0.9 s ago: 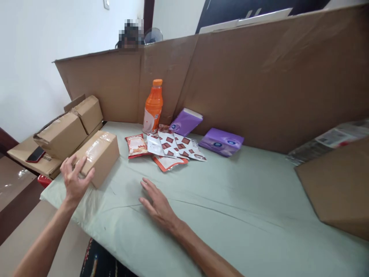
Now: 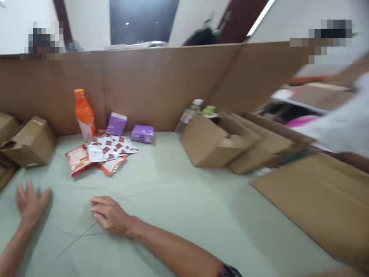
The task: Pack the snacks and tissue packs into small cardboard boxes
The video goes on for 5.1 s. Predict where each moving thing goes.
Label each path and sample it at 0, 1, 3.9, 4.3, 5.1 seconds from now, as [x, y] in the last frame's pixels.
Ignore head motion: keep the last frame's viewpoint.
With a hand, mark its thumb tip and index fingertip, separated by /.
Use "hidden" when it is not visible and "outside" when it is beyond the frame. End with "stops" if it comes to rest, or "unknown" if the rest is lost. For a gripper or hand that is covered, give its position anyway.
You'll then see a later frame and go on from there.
long cardboard box: [212, 142] [197, 179] hidden [151, 251] outside
purple tissue pack: [143, 134] [143, 134] [184, 187] [197, 195] [170, 230]
left hand: [52, 185]/[35, 177] [96, 265]/[95, 239] unknown
right hand: [96, 216]/[90, 213] [211, 193]/[211, 196] [186, 193]/[173, 175] [210, 201]/[200, 174] [196, 264]/[169, 196]

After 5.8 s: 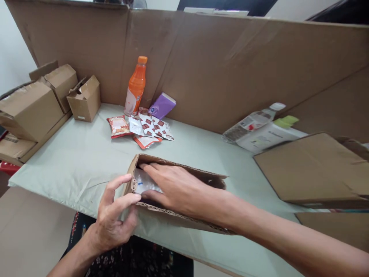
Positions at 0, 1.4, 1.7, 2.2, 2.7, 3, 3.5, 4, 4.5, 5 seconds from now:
long cardboard box: [176, 197] hidden hidden hidden hidden hidden hidden hidden [311, 194] [231, 193]
purple tissue pack: [163, 105] [161, 106] [165, 106] [298, 136] [232, 187] [200, 184] [195, 190] [195, 190] [195, 190] hidden
right hand: [146, 190]/[143, 180] [164, 110]/[168, 103] [166, 107]/[173, 97] [309, 151]/[276, 130] [235, 191]/[230, 167] [202, 188]/[196, 176] [220, 191]/[209, 184] [238, 220]/[230, 199] [231, 205]/[253, 180] [210, 203]/[203, 192]

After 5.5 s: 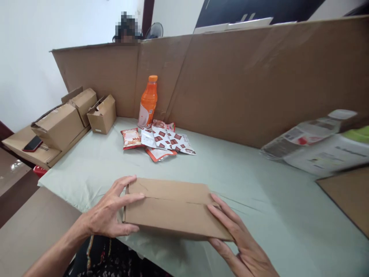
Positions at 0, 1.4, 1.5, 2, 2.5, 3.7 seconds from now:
long cardboard box: [173, 208] [146, 128] stops
cardboard box with torn flaps: hidden hidden hidden hidden outside [194, 242]
left hand: [133, 226]/[144, 196] [109, 176]/[104, 164] [118, 183]/[116, 172] [171, 246]/[184, 232] [167, 242]/[180, 221] [117, 261]/[127, 262]
right hand: [210, 234]/[206, 207] [124, 173]/[120, 167] [135, 174]/[132, 167] unknown

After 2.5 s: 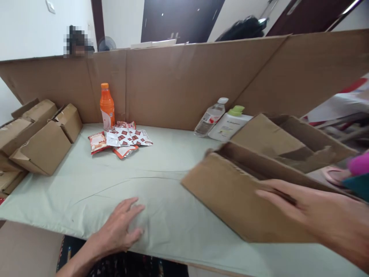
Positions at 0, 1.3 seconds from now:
cardboard box with torn flaps: [259, 196] [119, 218]
left hand: [136, 231]/[144, 208] [89, 268]/[98, 265]
right hand: [244, 189]/[237, 187] [148, 205]/[156, 215]

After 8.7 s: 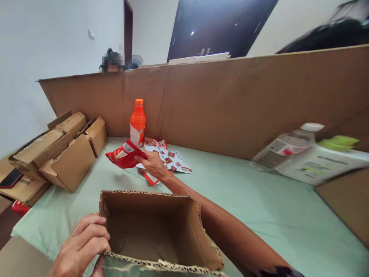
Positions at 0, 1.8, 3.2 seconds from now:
cardboard box with torn flaps: hidden [172, 251] [178, 238]
red snack bag: [126, 156] hidden [164, 260]

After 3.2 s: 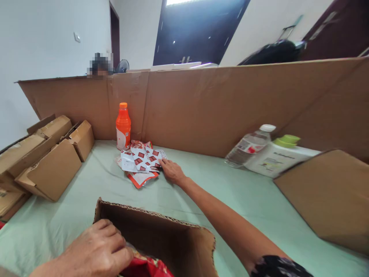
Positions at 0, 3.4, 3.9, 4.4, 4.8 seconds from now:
cardboard box with torn flaps: [159, 242] [159, 256] outside [154, 264] [152, 259]
red snack bag: [145, 267] [148, 274] outside [141, 273] [141, 273]
white pouch with red squares: [150, 159] [160, 179] [184, 224] [143, 242] [125, 250]
left hand: [127, 266]/[129, 261] outside/[129, 269] outside outside/[103, 265] [106, 273]/[103, 276]
right hand: [161, 170]/[159, 164] [168, 178]/[170, 177] [233, 229]/[212, 214] unknown

